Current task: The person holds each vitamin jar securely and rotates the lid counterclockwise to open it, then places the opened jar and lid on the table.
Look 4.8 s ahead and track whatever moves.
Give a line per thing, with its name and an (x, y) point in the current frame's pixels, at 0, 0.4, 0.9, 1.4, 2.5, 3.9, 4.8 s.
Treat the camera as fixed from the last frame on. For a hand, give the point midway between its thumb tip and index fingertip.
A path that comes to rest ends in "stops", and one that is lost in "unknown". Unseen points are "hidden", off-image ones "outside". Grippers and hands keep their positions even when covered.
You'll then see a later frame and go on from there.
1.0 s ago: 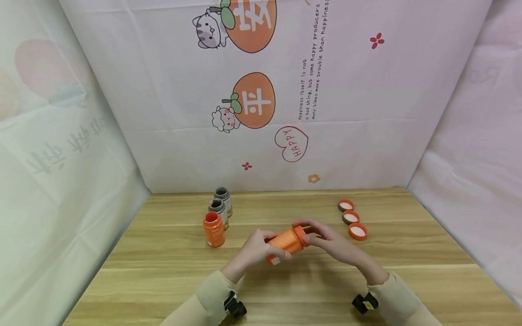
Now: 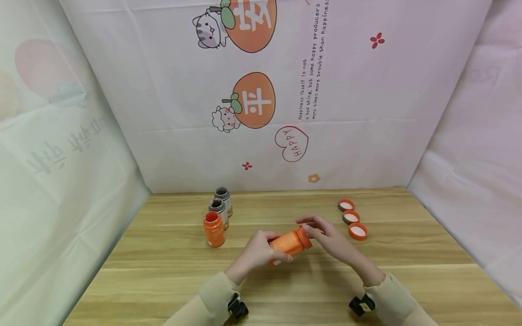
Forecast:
right hand: (305, 225) (304, 226) (306, 230) (305, 231) (305, 238) (310, 227) (303, 232)

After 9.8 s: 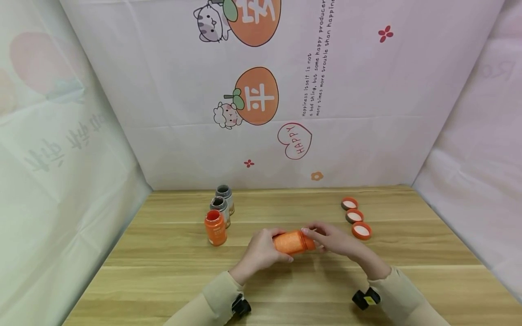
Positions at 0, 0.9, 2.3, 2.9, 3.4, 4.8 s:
orange vitamin jar: (289, 242) (288, 243) (288, 246) (286, 244) (281, 240) (258, 239)
orange jar lid: (308, 239) (307, 239) (309, 240) (309, 231) (312, 229) (334, 234)
left hand: (296, 247) (295, 247) (296, 250) (294, 247) (289, 242) (267, 238)
right hand: (308, 231) (306, 234) (310, 241) (311, 231) (314, 228) (337, 231)

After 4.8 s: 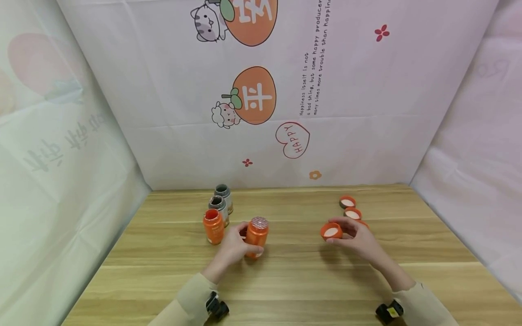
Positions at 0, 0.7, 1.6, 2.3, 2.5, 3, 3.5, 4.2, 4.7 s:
orange vitamin jar: (256, 237) (243, 240) (226, 245) (217, 246) (215, 245) (210, 246) stops
orange jar lid: (331, 232) (339, 238) (356, 242) (365, 243) (367, 245) stops
left hand: (265, 237) (251, 239) (234, 244) (224, 246) (222, 247) (216, 247) stops
right hand: (335, 230) (340, 236) (358, 242) (367, 243) (369, 245) (373, 246) stops

